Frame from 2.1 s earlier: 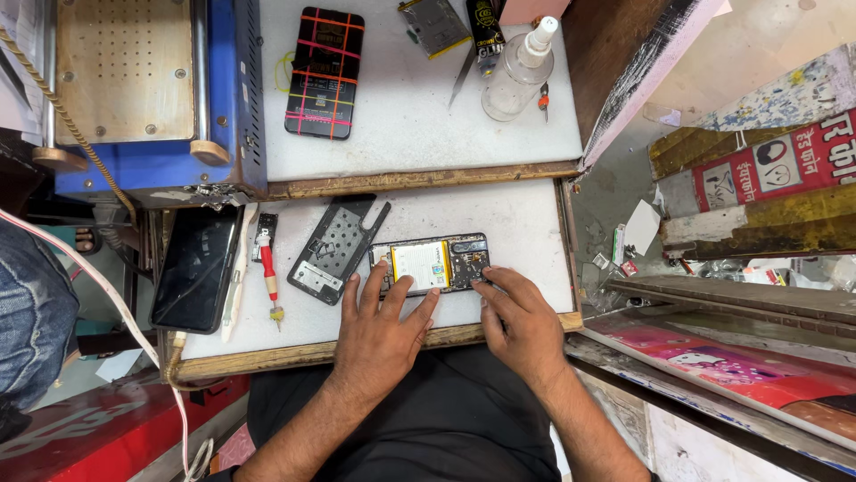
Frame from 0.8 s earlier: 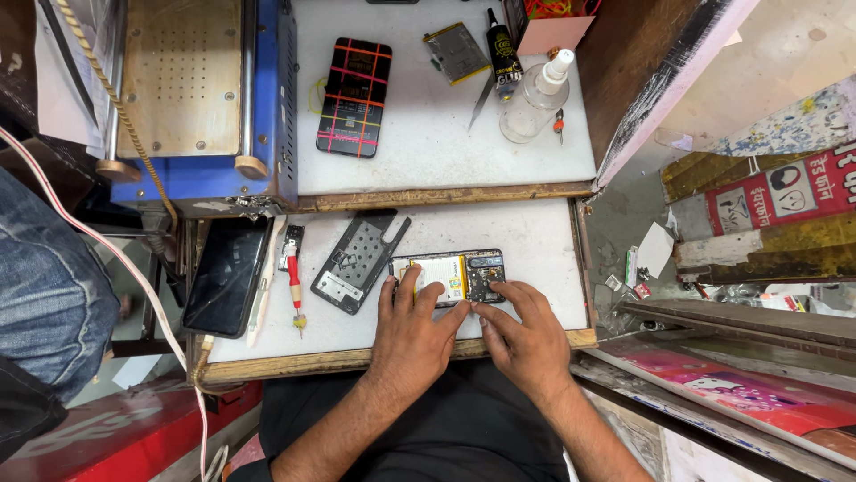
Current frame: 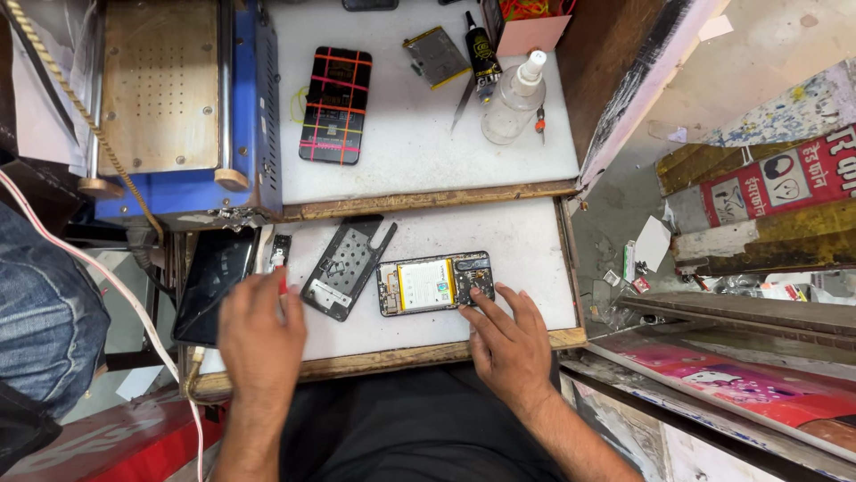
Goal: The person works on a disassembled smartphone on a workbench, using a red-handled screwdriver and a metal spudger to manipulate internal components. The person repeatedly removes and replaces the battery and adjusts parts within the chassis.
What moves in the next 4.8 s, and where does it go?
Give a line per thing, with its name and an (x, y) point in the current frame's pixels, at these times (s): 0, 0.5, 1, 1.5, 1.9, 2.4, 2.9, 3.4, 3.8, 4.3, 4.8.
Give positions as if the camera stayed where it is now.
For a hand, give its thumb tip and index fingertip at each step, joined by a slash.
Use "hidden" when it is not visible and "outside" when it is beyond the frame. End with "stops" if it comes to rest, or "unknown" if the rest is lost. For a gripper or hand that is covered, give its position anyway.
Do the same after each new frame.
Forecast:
red-handled screwdriver: (282, 281) (288, 279) (289, 268) (418, 281) (424, 285) (434, 291) (434, 292) (434, 293) (434, 294) (444, 304) (482, 318)
left hand: (295, 290)/(277, 271) (294, 297)/(280, 266) (296, 283)/(287, 264) (435, 292)/(411, 251) (442, 295)/(415, 252) (452, 299)/(433, 263) (462, 319)/(492, 311) (469, 315)/(494, 298) (458, 304)/(440, 267) (459, 309)/(447, 284) (475, 332)/(509, 323)

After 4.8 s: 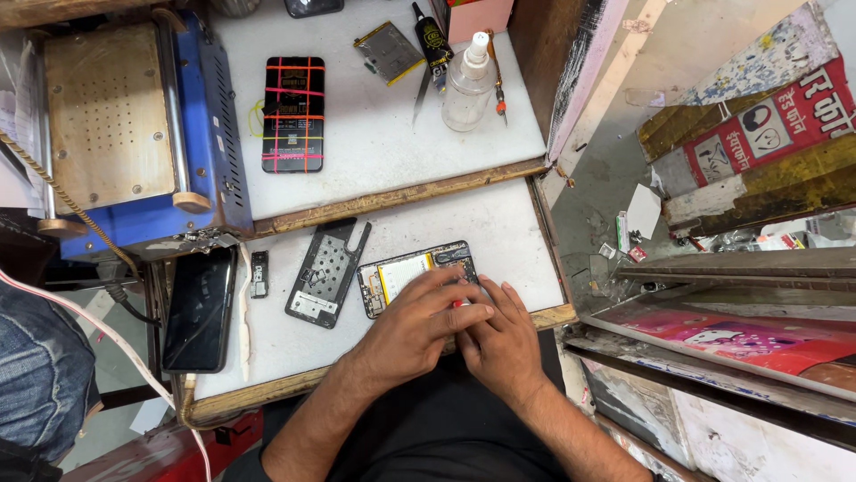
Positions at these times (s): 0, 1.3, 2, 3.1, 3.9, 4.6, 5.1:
red-handled screwdriver: (461, 304) hidden hidden (197, 301) (292, 323) hidden hidden
left hand: (457, 319)/(485, 305) (456, 310)/(481, 289) (451, 313)/(478, 294) (230, 306)/(189, 297) (311, 333)/(282, 310) (314, 384)/(286, 362) (311, 418)/(291, 392)

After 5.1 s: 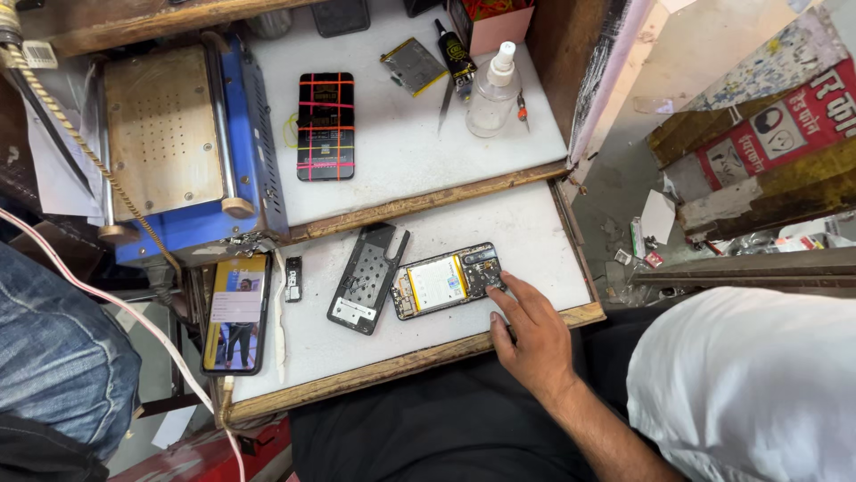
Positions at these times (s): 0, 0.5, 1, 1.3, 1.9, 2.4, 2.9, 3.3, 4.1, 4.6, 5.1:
red-handled screwdriver: hidden hidden hidden (376, 380) (408, 354) (303, 305) (295, 306) (372, 292) (442, 277) (459, 292) (464, 297)
left hand: (341, 406)/(322, 381) (331, 418)/(318, 393) (343, 408)/(336, 383) (387, 368)/(388, 345) (416, 353)/(406, 330) (312, 304)/(265, 283) (311, 303)/(267, 283) (398, 294)/(349, 264) (465, 285)/(425, 250) (481, 298)/(451, 277) (481, 297)/(455, 283)
right hand: (496, 316)/(492, 287) (502, 312)/(499, 283) (501, 311)/(502, 280) (506, 310)/(507, 278) (508, 306)/(507, 279) (515, 288)/(510, 271) (516, 292)/(510, 275) (516, 285)/(512, 270) (492, 307)/(495, 297) (494, 307)/(499, 300) (491, 312)/(497, 277)

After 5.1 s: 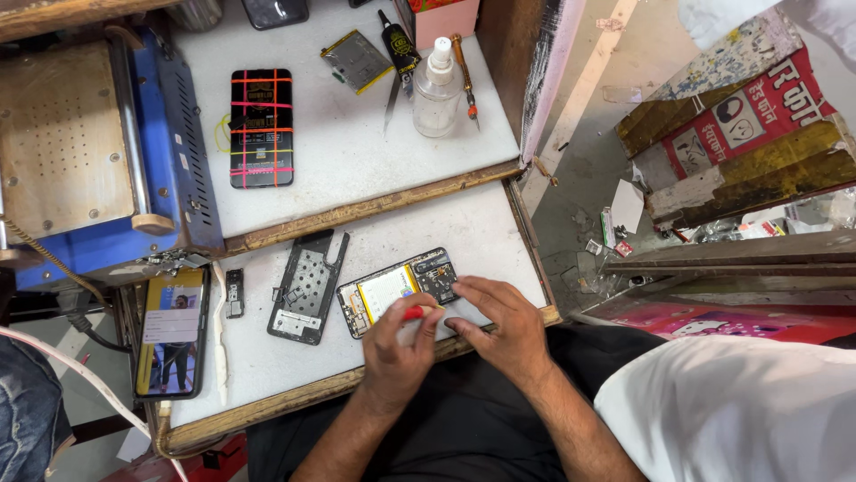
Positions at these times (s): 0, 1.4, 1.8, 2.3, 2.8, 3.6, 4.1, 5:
red-handled screwdriver: (417, 313) hidden hidden hidden hidden (411, 301) (397, 308) (376, 319)
left hand: (438, 311)/(404, 301) (446, 317)/(464, 295) (443, 313)/(463, 288) (446, 312)/(468, 292) (447, 313)/(469, 298) (431, 306)/(401, 276) (439, 320)/(461, 300) (382, 337)/(368, 302)
right hand: (453, 323)/(456, 287) (459, 310)/(459, 287) (461, 311)/(461, 289) (463, 314)/(463, 291) (470, 310)/(467, 281) (468, 306)/(467, 280) (470, 306)/(466, 280) (460, 298)/(472, 271)

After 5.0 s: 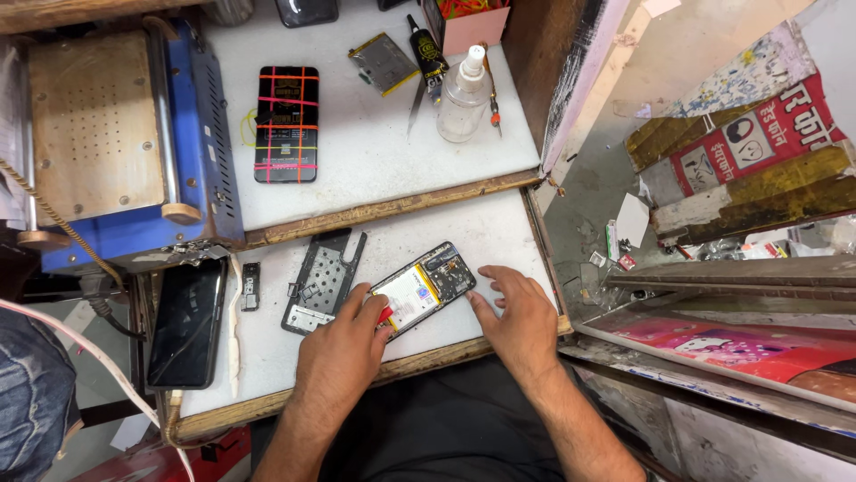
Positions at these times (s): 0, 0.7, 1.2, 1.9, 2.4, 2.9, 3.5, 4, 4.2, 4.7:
opened smartphone with exposed battery: (416, 291) (416, 291) (408, 289) (397, 289) stops
red-handled screwdriver: (385, 315) (465, 373) (248, 310) (251, 305) (255, 308) (256, 333) stops
small black phone speaker module: (250, 287) (250, 287) (250, 287) (250, 287) (250, 287) (247, 284) (286, 288) (318, 318) (353, 325) (340, 329)
left hand: (391, 332)/(378, 297) (467, 379)/(455, 356) (261, 346)/(254, 310) (270, 336)/(258, 316) (252, 310)/(239, 293) (255, 301)/(239, 291) (289, 307)/(283, 281) (332, 323)/(325, 296) (350, 336)/(344, 312) (344, 334)/(338, 314)
right hand: (470, 297)/(482, 271) (431, 300)/(444, 251) (423, 315)/(432, 250) (462, 325)/(453, 276) (466, 325)/(443, 311) (470, 320)/(449, 311) (475, 318)/(453, 308) (466, 313)/(446, 302) (403, 330)/(389, 314) (359, 324)/(352, 317)

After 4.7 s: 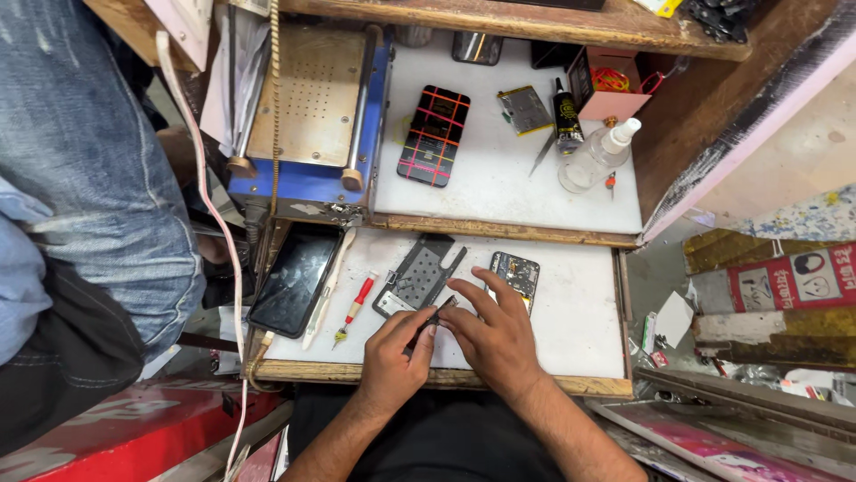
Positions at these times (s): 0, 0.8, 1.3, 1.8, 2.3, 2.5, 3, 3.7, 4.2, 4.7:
small black phone speaker module: (431, 321) (423, 317) (434, 320) (439, 314) (469, 341) (485, 347) (489, 345) (485, 340) (462, 318) (453, 314)
left hand: (431, 327)/(432, 307) (427, 320)/(423, 300) (433, 324)/(431, 307) (427, 323)/(427, 306) (448, 347)/(446, 337) (461, 352)/(460, 344) (467, 350)/(468, 342) (466, 348)/(464, 341) (451, 330)/(445, 325) (440, 325)/(440, 315)
right hand: (449, 322)/(447, 313) (348, 222)/(346, 201) (364, 226)/(336, 155) (379, 234)/(377, 167) (551, 345)/(543, 330) (536, 348)/(526, 332) (542, 369)/(524, 352) (534, 374)/(524, 359) (537, 377)/(524, 363) (543, 358)/(535, 343)

